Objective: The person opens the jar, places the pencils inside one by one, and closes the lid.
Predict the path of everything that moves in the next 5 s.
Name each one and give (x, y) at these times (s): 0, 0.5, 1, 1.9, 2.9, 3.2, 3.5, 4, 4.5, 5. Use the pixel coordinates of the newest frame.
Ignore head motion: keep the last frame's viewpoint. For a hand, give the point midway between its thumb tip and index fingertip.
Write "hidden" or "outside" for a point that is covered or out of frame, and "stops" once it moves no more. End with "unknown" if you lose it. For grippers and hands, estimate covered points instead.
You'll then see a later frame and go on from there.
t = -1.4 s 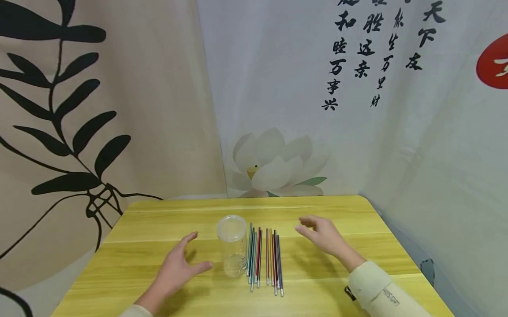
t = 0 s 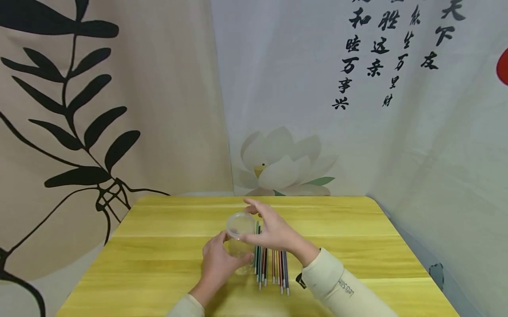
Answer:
clear round jar lid: (240, 225) (242, 225) (241, 225) (240, 226) (352, 224) (355, 229) stops
purple pencil: (287, 266) (287, 266) (287, 266) (287, 266) (287, 266) (287, 266) (287, 266) (286, 264) (292, 262) (309, 248)
right hand: (237, 217) (236, 217) (234, 221) (228, 223) (344, 217) (350, 225) (344, 223) (286, 232) (288, 234) (294, 223)

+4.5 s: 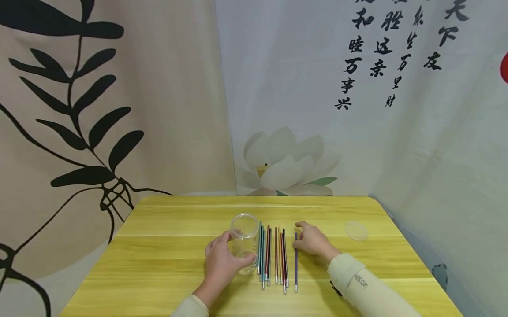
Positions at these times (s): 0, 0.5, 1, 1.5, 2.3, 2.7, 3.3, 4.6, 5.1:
purple pencil: (296, 262) (313, 247) (276, 182) (248, 227) (243, 243) stops
black pencil: (286, 258) (286, 258) (286, 258) (286, 258) (286, 258) (286, 258) (286, 258) (307, 248) (293, 195)
right hand: (291, 234) (296, 223) (281, 162) (240, 203) (236, 223) (237, 215) (278, 225) (292, 228) (286, 171)

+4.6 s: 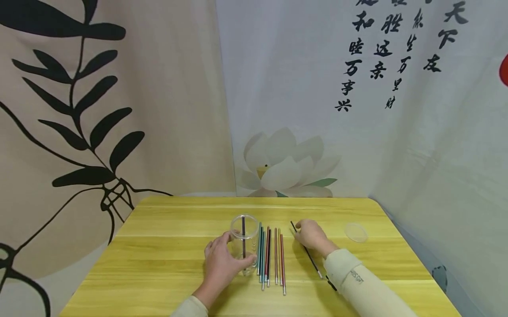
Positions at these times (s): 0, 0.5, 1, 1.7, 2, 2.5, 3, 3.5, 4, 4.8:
black pencil: (306, 249) (292, 196) (263, 192) (243, 243) stops
red pencil: (283, 264) (283, 264) (283, 264) (283, 264) (283, 264) (283, 264) (283, 264) (283, 264) (296, 266) (276, 188)
right hand: (292, 229) (286, 172) (262, 168) (238, 216) (241, 216) (240, 221) (244, 215) (278, 230) (287, 238) (270, 169)

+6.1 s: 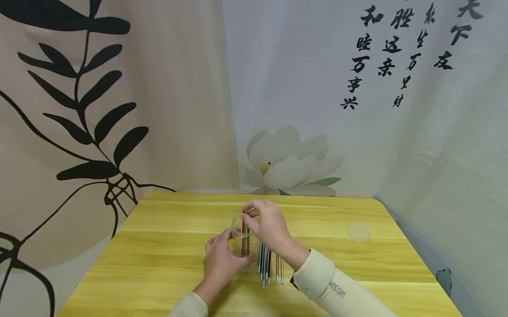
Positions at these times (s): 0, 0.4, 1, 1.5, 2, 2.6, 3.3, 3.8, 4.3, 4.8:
yellow pencil: (282, 266) (282, 266) (282, 266) (281, 258) (287, 244) (290, 195) (248, 223) (244, 240) stops
left hand: (244, 244) (243, 243) (243, 243) (243, 245) (238, 232) (245, 249) (242, 241) stops
right hand: (238, 215) (238, 218) (268, 208) (278, 240) (283, 231) (285, 174) (246, 201) (240, 215) (239, 216) (235, 219)

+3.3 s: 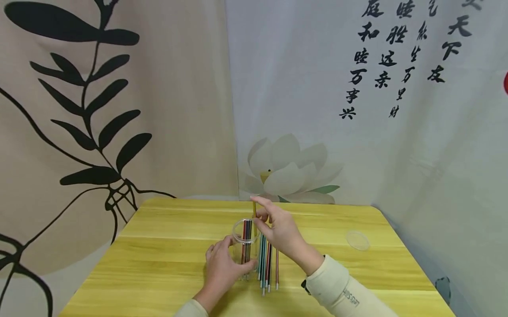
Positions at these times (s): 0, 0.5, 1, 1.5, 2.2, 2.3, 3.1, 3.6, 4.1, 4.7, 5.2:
yellow pencil: (255, 230) (249, 248) (248, 248) (246, 248) (246, 248) (246, 248) (248, 248) (248, 248) (248, 248) hidden hidden
red pencil: (277, 263) (277, 263) (277, 263) (277, 263) (277, 263) (277, 263) (279, 263) (282, 263) (298, 257) (262, 195) (239, 250)
right hand: (249, 209) (243, 223) (241, 224) (238, 227) (240, 229) (239, 227) (266, 243) (274, 242) (286, 234) (262, 176) (228, 226)

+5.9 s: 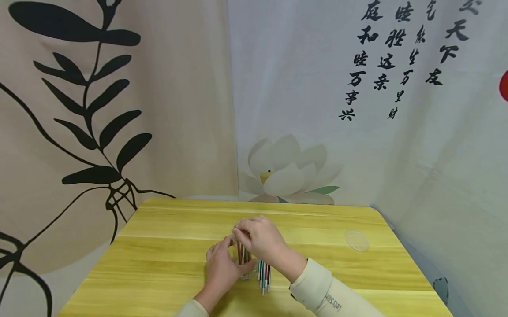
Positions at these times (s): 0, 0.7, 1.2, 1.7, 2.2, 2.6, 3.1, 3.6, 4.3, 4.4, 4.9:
black pencil: (269, 276) (269, 276) (269, 276) (269, 276) (273, 258) (282, 261) (286, 253) (265, 190) (250, 224) (251, 230) (254, 241)
right hand: (229, 231) (229, 226) (270, 230) (268, 244) (267, 244) (276, 245) (276, 244) (264, 182) (238, 216) (236, 223) (235, 232)

